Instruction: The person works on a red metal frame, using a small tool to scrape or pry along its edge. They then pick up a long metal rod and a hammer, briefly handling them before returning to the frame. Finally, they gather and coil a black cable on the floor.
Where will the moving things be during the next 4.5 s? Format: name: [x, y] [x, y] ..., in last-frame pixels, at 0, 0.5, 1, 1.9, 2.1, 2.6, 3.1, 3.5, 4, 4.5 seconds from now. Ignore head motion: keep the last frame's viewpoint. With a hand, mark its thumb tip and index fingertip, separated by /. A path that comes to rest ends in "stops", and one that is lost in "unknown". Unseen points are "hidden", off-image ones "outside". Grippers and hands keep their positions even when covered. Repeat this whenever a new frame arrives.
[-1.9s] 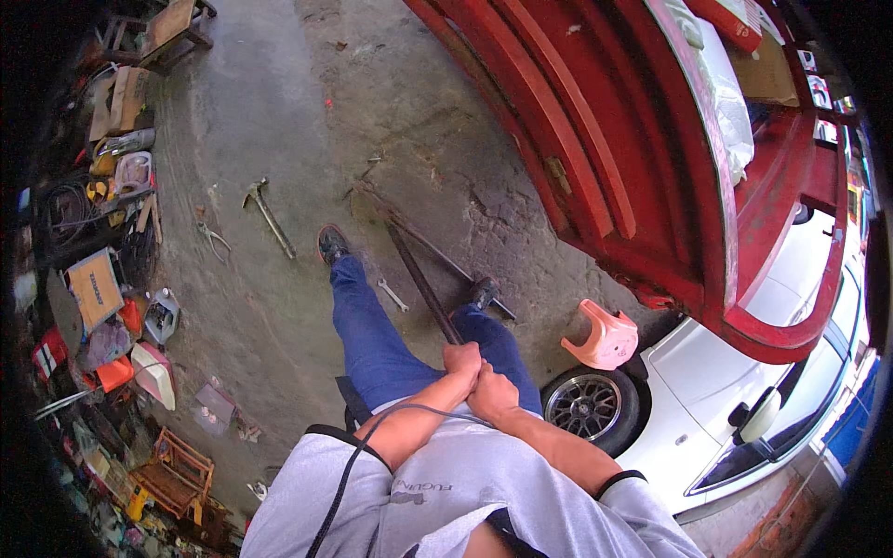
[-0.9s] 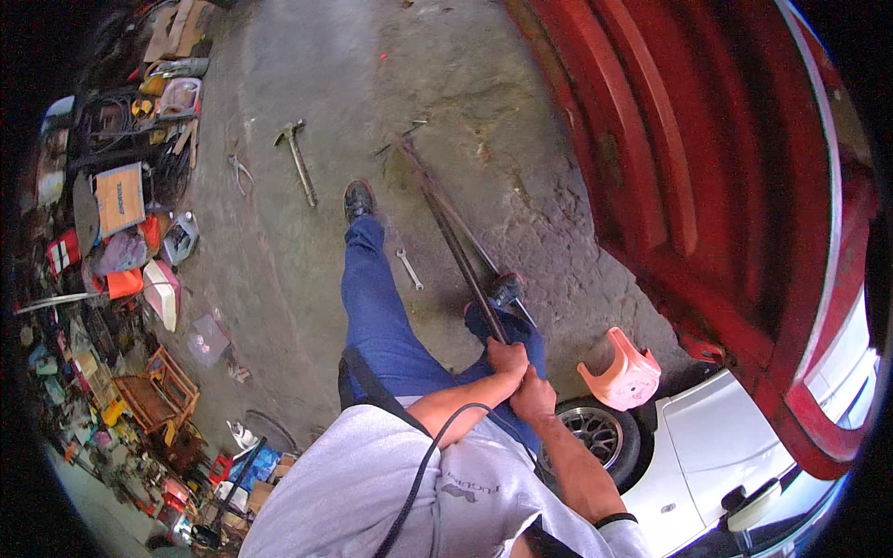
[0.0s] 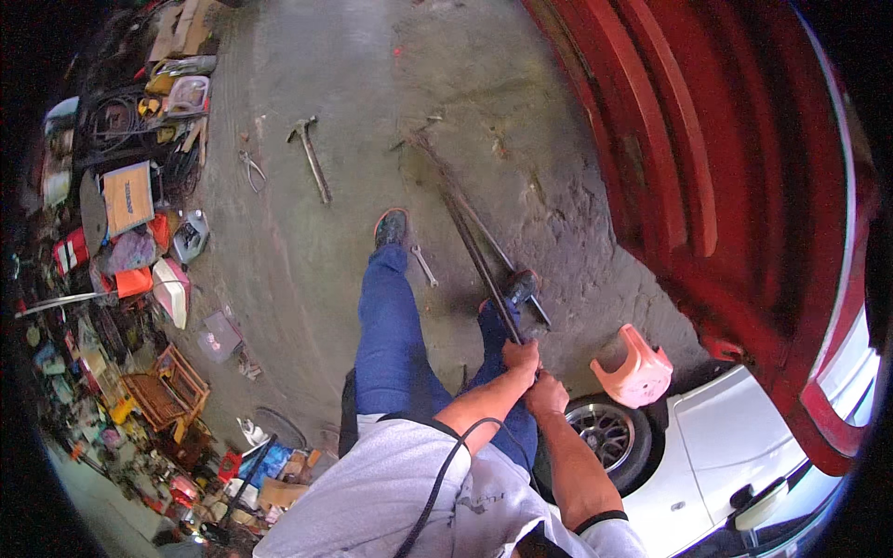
long-handled bolt cutters: [465, 219] [450, 219] [460, 227] [471, 225] [459, 201] stops
short metal pin: [423, 127] [423, 127] hidden hidden hidden hidden hidden hidden [487, 102] [361, 91]
left hand: [532, 341]/[522, 342] [493, 361]/[487, 359] [545, 337]/[543, 340] [485, 318]/[485, 313] [461, 322]/[459, 314] [424, 277]/[419, 263] [318, 227]/[313, 221] [426, 146]/[424, 136] [417, 141]/[417, 138] [363, 103]/[364, 107]
right hand: [527, 377]/[538, 379] [487, 397]/[500, 396] [550, 366]/[555, 360] [577, 329]/[584, 323] [579, 296]/[583, 283] [502, 250]/[504, 253] [476, 134]/[478, 137] [504, 136]/[509, 139] [490, 116]/[491, 117] [377, 103]/[379, 109]

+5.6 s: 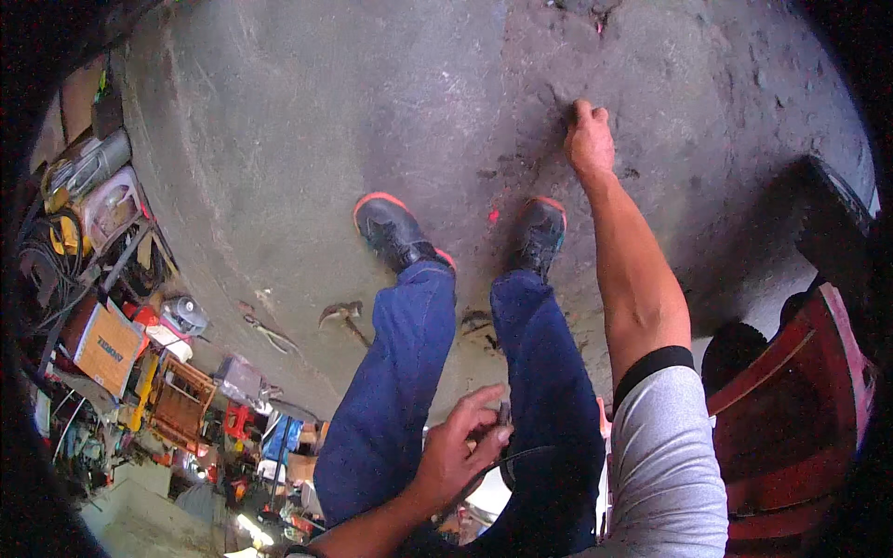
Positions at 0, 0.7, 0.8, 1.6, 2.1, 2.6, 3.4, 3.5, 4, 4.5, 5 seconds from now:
short metal pin: [504, 414] outside hidden hidden hidden outside [690, 499] [700, 494] [698, 501] [715, 497] [722, 485]
small metal hinge piece: [576, 112] hidden hidden hidden hidden outside [667, 503] [677, 493] [718, 487] [731, 482] [735, 485]
left hand: [507, 430]/[501, 395] outside unknown

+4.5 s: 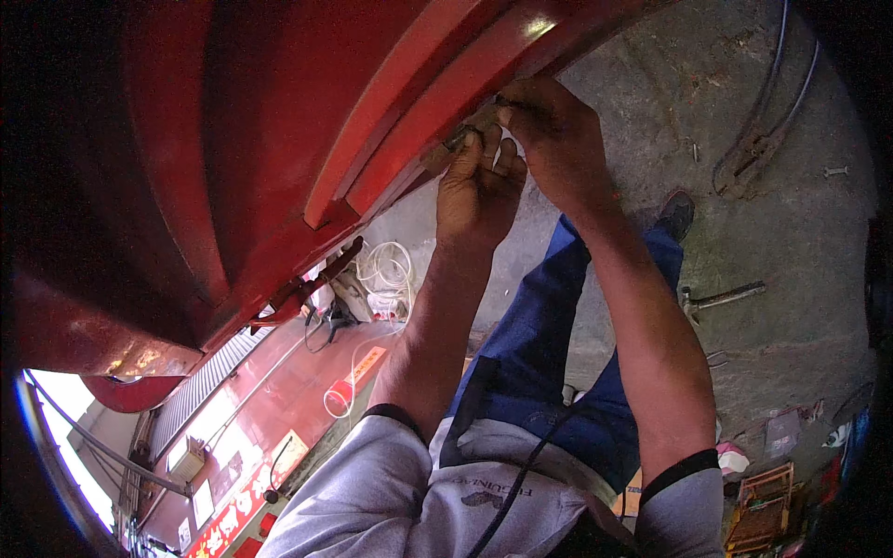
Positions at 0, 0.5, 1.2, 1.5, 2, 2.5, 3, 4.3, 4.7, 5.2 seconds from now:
short metal pin: [498, 109] [493, 116] [472, 134] [472, 130] [474, 127] hidden hidden hidden hidden hidden
small metal hinge piece: [479, 123] [470, 131] [444, 151] [446, 150] [452, 144] [460, 134] [460, 135] hidden hidden hidden
left hand: [474, 134]/[477, 120] [452, 167]/[461, 155] [420, 173]/[431, 160] [422, 171]/[430, 157] [454, 153]/[473, 130] [456, 149]/[467, 139] [463, 149]/[477, 139] [703, 163]/[695, 165] [729, 263]/[726, 260] [654, 432]/[656, 421]
right hand: [511, 111]/[510, 93] [498, 124]/[495, 110] [479, 139]/[480, 122] [475, 140]/[477, 119] [473, 135]/[481, 117] [584, 170]/[592, 165] [687, 279]/[689, 283] [485, 402]/[484, 394] [422, 333]/[425, 333] [454, 383]/[452, 379]

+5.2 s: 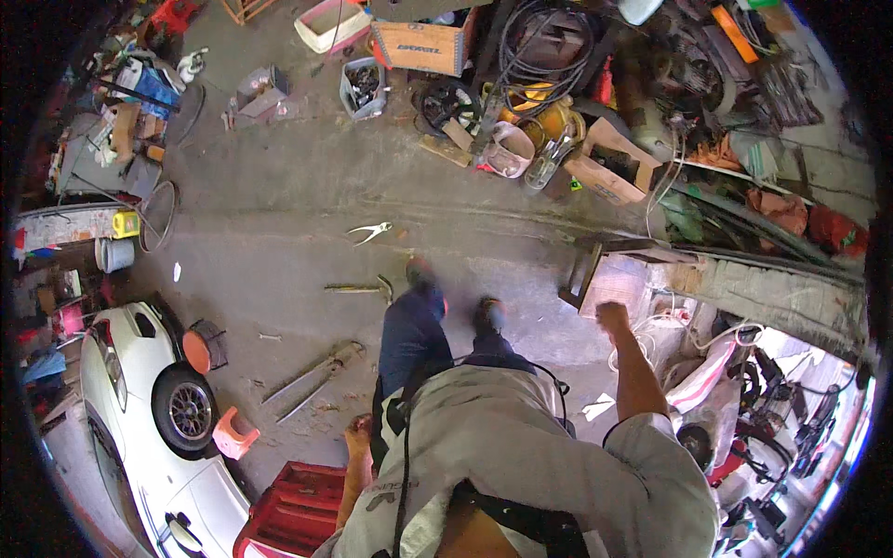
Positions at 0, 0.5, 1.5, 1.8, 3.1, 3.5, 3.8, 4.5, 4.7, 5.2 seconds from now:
short metal pin: hidden [591, 197] hidden hidden hidden [556, 114] [504, 131] hidden hidden hidden
black welding electrode holder: hidden hidden hidden hidden hidden hidden [500, 16] [581, 30] [575, 27] [577, 41]
left hand: [364, 418]/[365, 417] [57, 320]/[119, 359] unknown
right hand: [594, 314]/[593, 318] [573, 220]/[565, 219] [629, 144]/[603, 151] [580, 124]/[559, 128] [621, 96]/[614, 97] [557, 118]/[562, 116] [492, 136]/[501, 138] [587, 43]/[579, 45] [579, 30]/[566, 35] [553, 53]/[564, 61]

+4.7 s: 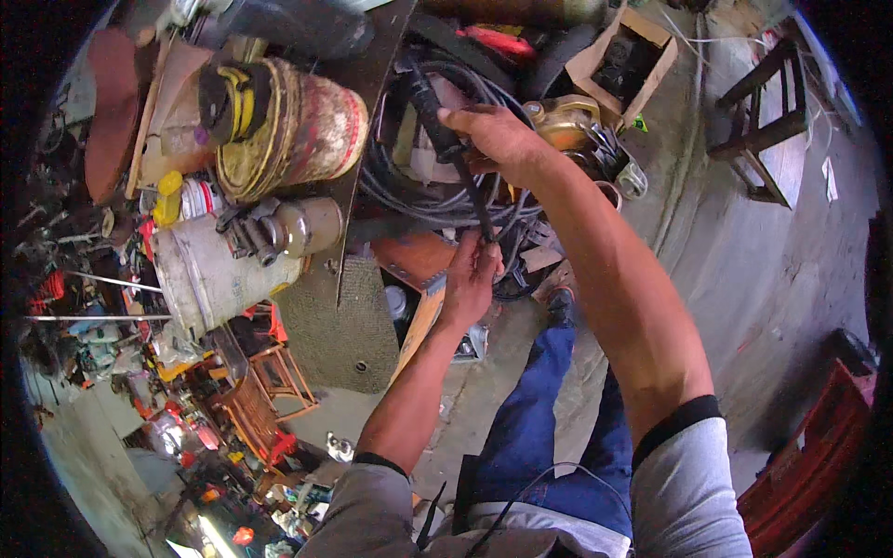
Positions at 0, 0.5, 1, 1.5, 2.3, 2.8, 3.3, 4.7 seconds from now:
black welding electrode holder: [430, 112] [449, 101] [775, 333] [775, 502] [751, 416] [769, 353] [789, 468] [780, 431]
long black cable: [446, 167] [454, 183] [477, 221] [522, 198] [530, 178] [533, 172] [499, 153] [504, 195]
left hand: [494, 245]/[496, 237] [470, 265]/[465, 254] [469, 246]/[459, 244] [534, 203]/[520, 204] [568, 239]/[561, 239] [674, 481]/[678, 463] [395, 132]/[373, 108] [656, 362]/[653, 357]
right hand: [441, 110]/[446, 128] [481, 155]/[493, 134] [744, 387]/[732, 368] [746, 529]/[742, 516] [726, 473]/[716, 459] [750, 435]/[730, 396] [776, 480]/[769, 480] [752, 469]/[748, 447]

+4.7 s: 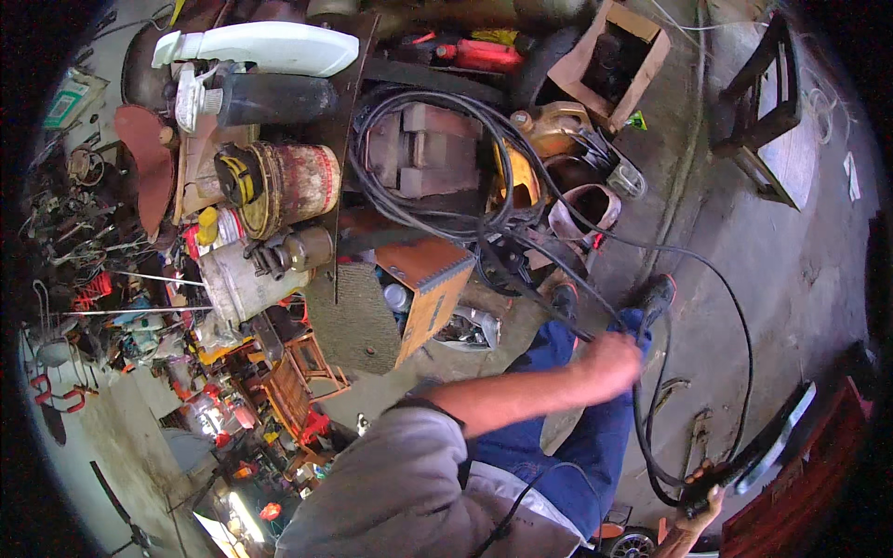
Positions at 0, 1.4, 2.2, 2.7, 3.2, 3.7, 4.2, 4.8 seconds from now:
black welding electrode holder: [754, 453] [717, 445] [741, 454] [751, 434] [764, 481] [769, 513] [666, 469] [689, 470]
long black cable: [481, 209] [494, 190] [509, 269] [521, 301] [523, 261] [524, 253] [522, 249] [537, 270]
left hand: [617, 366]/[616, 360] [438, 119]/[444, 110] [621, 416]/[619, 351] [584, 382]/[588, 365] [625, 330]/[630, 313] [531, 287]/[522, 289] [507, 242]/[508, 242] [498, 225]/[551, 236]
right hand: [715, 489]/[719, 463] [685, 472]/[688, 467] [673, 499]/[689, 457] [699, 471]/[705, 461] unknown

